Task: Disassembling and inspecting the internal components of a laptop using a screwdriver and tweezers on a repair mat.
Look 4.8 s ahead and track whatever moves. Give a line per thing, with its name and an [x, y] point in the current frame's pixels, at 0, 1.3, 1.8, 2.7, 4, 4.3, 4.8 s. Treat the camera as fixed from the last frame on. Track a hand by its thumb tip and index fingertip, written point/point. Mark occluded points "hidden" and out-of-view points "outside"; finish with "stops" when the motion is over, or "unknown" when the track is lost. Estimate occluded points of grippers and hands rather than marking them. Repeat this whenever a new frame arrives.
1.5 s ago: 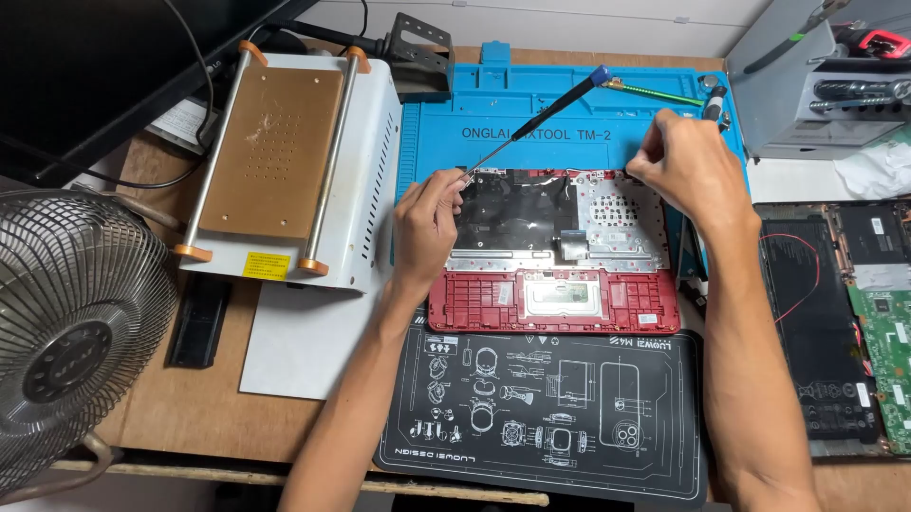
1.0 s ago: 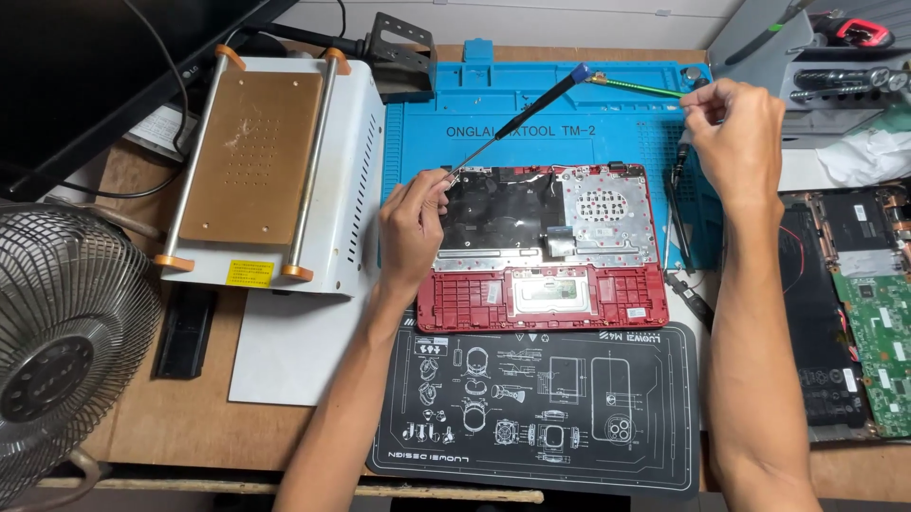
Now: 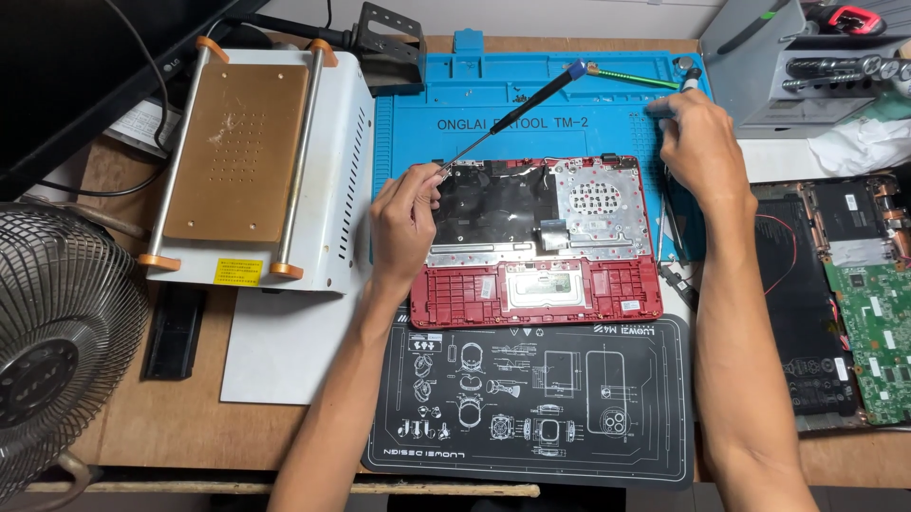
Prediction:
silver metal tweezers: hidden [717, 244] [710, 240] [658, 114] [682, 140] stops
right hand: [673, 123]/[651, 110] [699, 191]/[720, 216] [700, 216]/[707, 211] [681, 107]/[696, 109] [706, 148]/[698, 152] stops

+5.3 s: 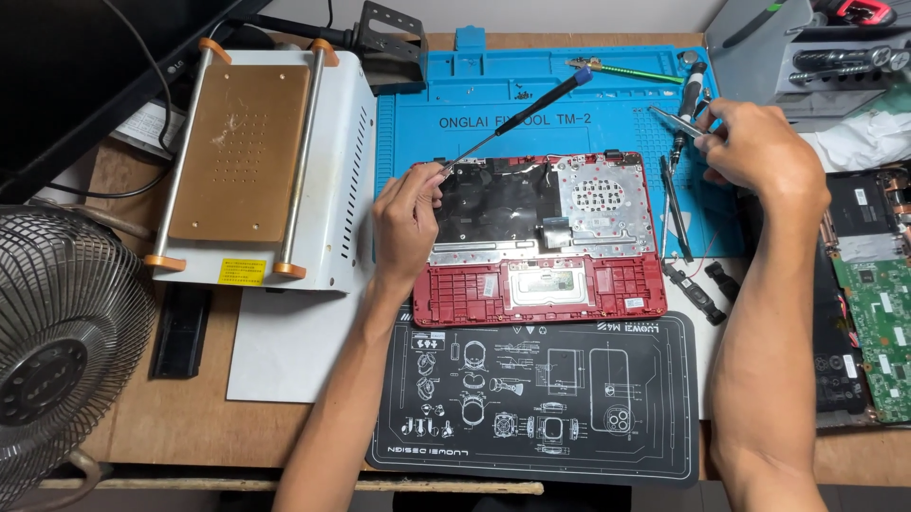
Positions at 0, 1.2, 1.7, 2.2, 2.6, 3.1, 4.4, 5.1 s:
black screwdriver with blue cap: [518, 118] [517, 118] [517, 121] [517, 119] [522, 122] [517, 157] [547, 277] [484, 366]
silver metal tweezers: [688, 128] [636, 111] [539, 125] [545, 138] [532, 143] stops
right hand: [710, 139]/[703, 142] [647, 122]/[645, 117] [583, 132]/[569, 109] [594, 130]/[582, 106] [589, 88]/[612, 15] [535, 170]/[536, 159] [560, 277]/[561, 285] [513, 365]/[504, 356]

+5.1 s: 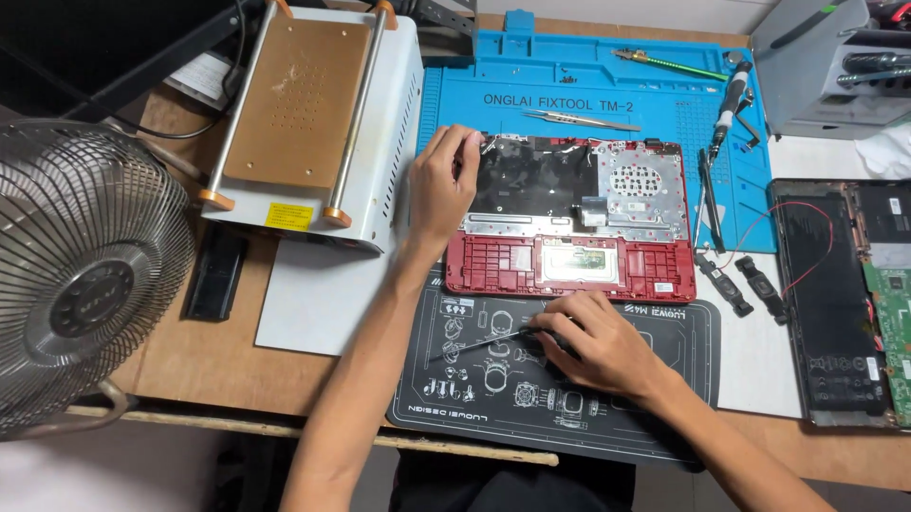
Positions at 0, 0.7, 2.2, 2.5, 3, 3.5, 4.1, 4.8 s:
red laptop keyboard and palmrest assembly: [572, 219] [572, 219] [579, 212] [581, 206] [593, 186] [602, 152] [610, 113] [608, 78]
left hand: [475, 134]/[480, 147] [481, 137]/[487, 149] [457, 122]/[466, 115] [440, 115]/[461, 109] [432, 127]/[447, 109] [452, 134]/[450, 113] [444, 169]/[450, 109] [456, 159]/[455, 113]
right hand: [540, 336]/[533, 325] [572, 301]/[574, 289] [563, 298]/[540, 271] [571, 287]/[563, 263] [596, 233]/[582, 222] [617, 161]/[617, 155] [615, 106]/[653, 95] [614, 6]/[652, 14]

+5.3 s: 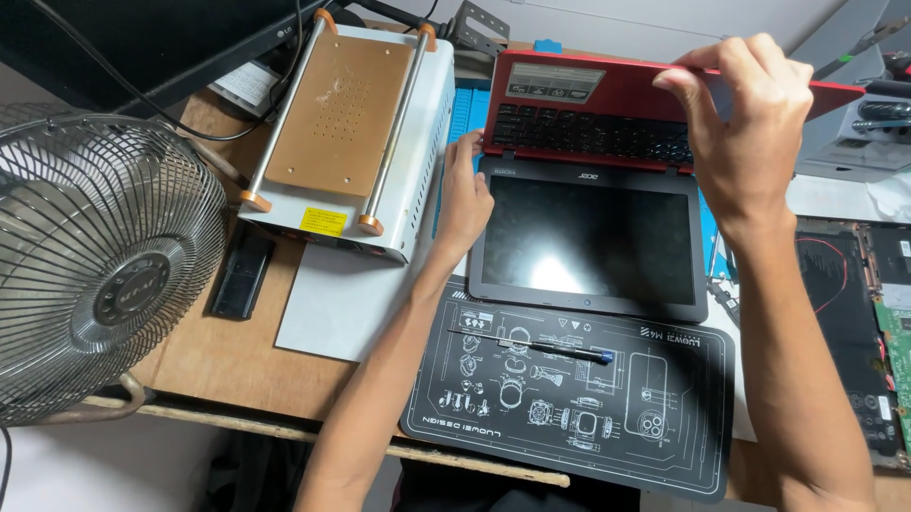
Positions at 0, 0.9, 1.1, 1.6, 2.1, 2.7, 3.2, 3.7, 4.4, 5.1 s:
red laptop keyboard and palmrest assembly: [638, 118] [639, 128] [637, 130] [634, 148] [613, 212] [603, 227] [609, 221] [630, 186] [632, 136] [633, 118]
left hand: [481, 177]/[486, 133] [465, 139]/[492, 134] [464, 138]/[495, 135] [462, 140]/[494, 138] [464, 141]/[488, 137] [473, 138]/[492, 137] [473, 138]/[491, 138] [473, 143]/[493, 142] [466, 139]/[496, 145] [491, 162]/[487, 131]
right hand: [656, 65]/[686, 76] [659, 92]/[679, 97] [660, 96]/[679, 105] [664, 134]/[667, 139] [629, 252]/[630, 245] [607, 288]/[606, 278] [619, 277]/[620, 265] [677, 196]/[669, 198] [673, 103]/[674, 114] [679, 63]/[674, 67]

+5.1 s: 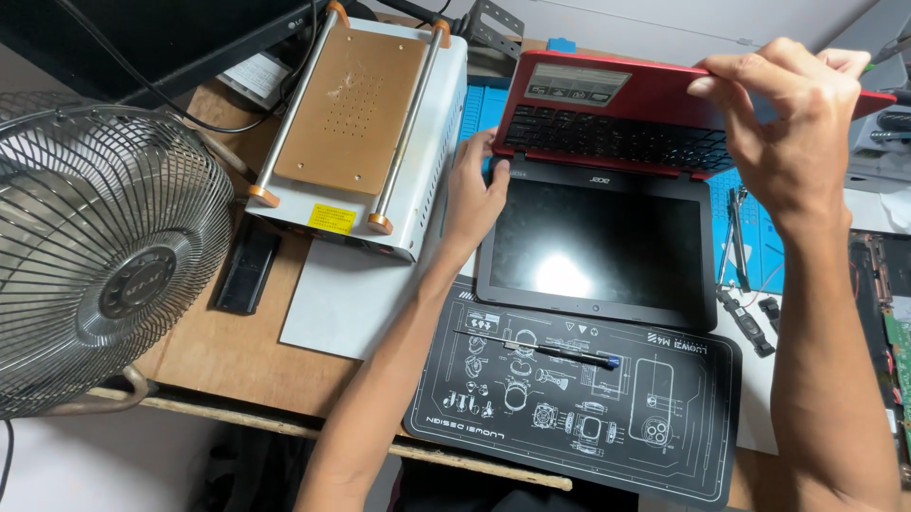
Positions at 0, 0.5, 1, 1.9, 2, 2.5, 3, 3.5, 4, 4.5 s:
red laptop keyboard and palmrest assembly: [649, 121] [653, 105] [653, 117] [627, 235] [624, 239] [607, 245] stops
left hand: [502, 162]/[500, 130] [530, 185]/[480, 112] [528, 184]/[494, 116] [473, 168]/[503, 133] [477, 159]/[507, 131] [497, 157]/[512, 138] [648, 205]/[640, 157] [622, 164]/[629, 169] [635, 169]/[646, 154] [647, 165]/[656, 159]
right hand: [702, 68]/[696, 71] [696, 33]/[704, 49] [692, 68]/[707, 66] [635, 291]/[637, 278] [628, 302]/[626, 290] [610, 316]/[604, 304] stops

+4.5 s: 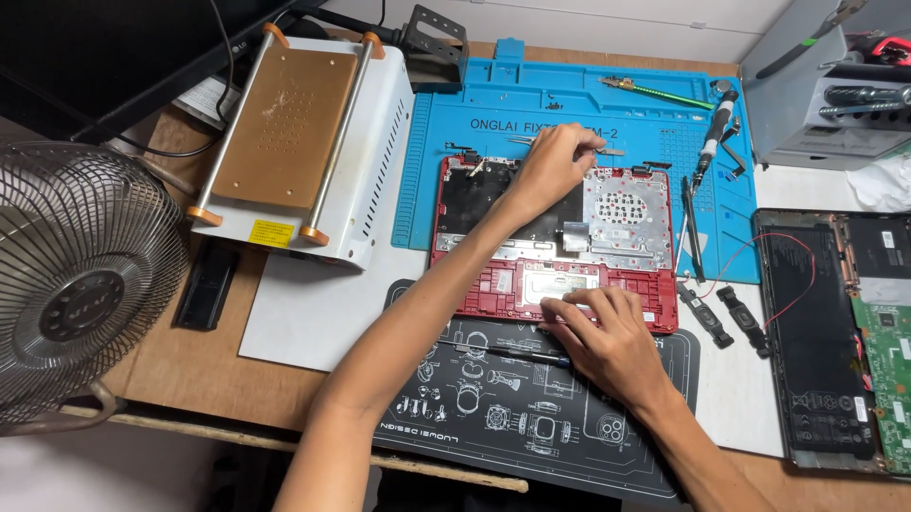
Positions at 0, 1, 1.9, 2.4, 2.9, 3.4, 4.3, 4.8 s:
left hand: [593, 158]/[601, 152] [599, 157]/[600, 160] [609, 161]/[602, 166] [632, 152]/[622, 162] [624, 138]/[612, 104] [417, 180]/[443, 169] [480, 183]/[476, 158] [472, 140]/[469, 138]

